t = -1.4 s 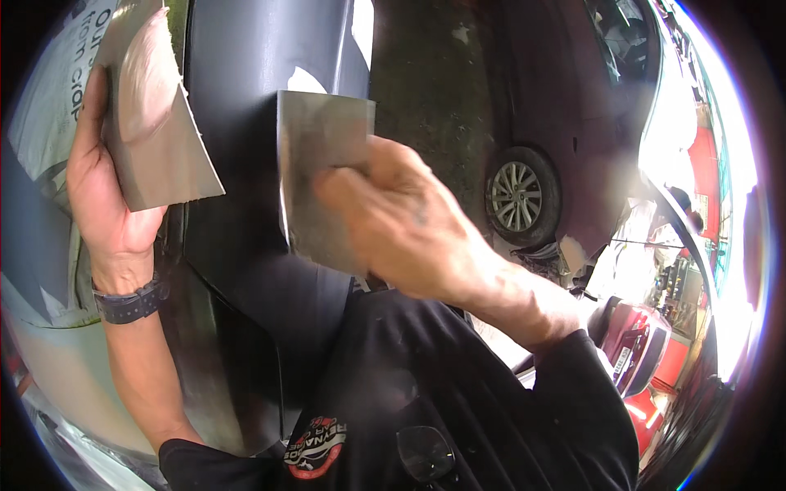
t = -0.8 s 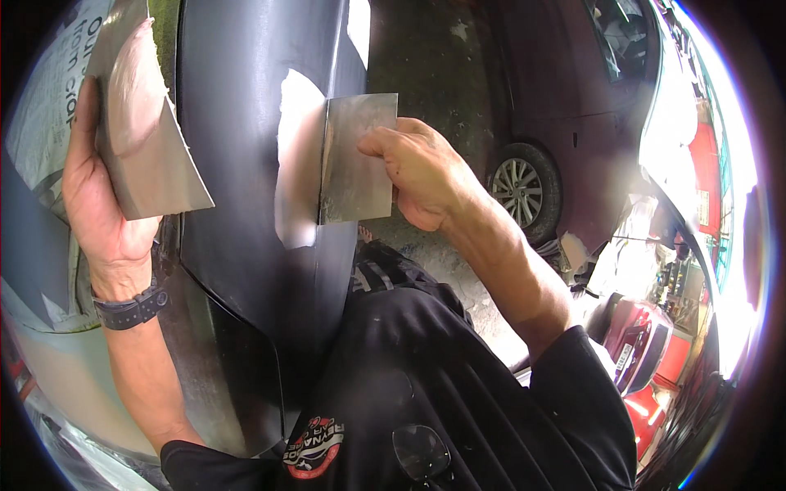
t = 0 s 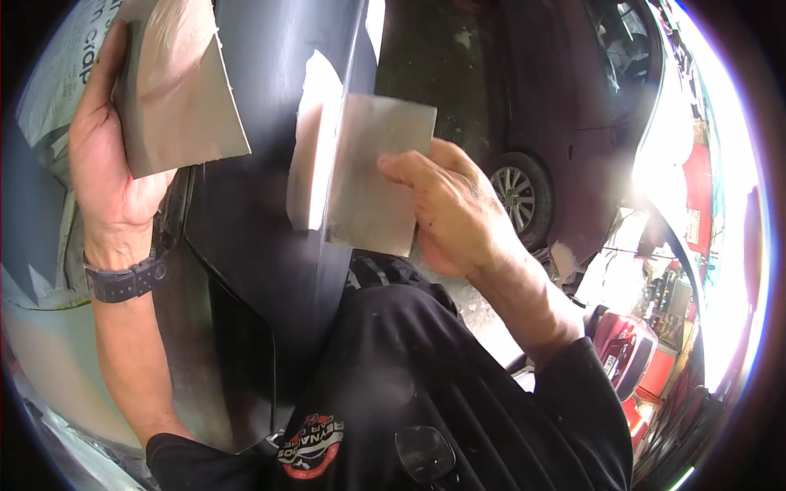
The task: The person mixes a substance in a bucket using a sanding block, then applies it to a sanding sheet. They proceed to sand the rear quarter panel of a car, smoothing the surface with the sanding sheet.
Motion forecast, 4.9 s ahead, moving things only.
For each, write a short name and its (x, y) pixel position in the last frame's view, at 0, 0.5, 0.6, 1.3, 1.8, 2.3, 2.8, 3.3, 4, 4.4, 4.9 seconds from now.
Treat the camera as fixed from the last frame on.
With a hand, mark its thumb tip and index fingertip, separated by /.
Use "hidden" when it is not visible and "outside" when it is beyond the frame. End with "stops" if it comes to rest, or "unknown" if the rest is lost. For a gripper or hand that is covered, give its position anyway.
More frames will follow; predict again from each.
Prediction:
metal plate with pink body filler: (178, 80) (161, 84) (161, 85) (180, 80) (174, 79) (194, 88) (182, 82) (178, 81) (188, 81) (161, 39) (101, 53)
flat metal filler spreader: (381, 176) (363, 197) (363, 199) (337, 227) (366, 211) (340, 222) (381, 209) (364, 191) (324, 214) (498, 268) (526, 212)
left hand: (105, 52)/(160, 15) (103, 55)/(161, 21) (103, 54)/(161, 19) (109, 50)/(162, 11) (108, 48)/(167, 12) (114, 25)/outside (100, 46)/(165, 0) (107, 50)/(159, 8) (114, 11)/outside (113, 26)/outside (53, 69)/(87, 28)
right hand: (381, 177)/(368, 171) (373, 189)/(359, 193) (373, 189)/(362, 201) (339, 250)/(330, 240) (378, 201)/(367, 216) (331, 211)/(327, 232) (385, 205)/(376, 209) (376, 173)/(369, 190) (336, 229)/(331, 231) (520, 270)/(508, 256) (542, 222)/(537, 215)

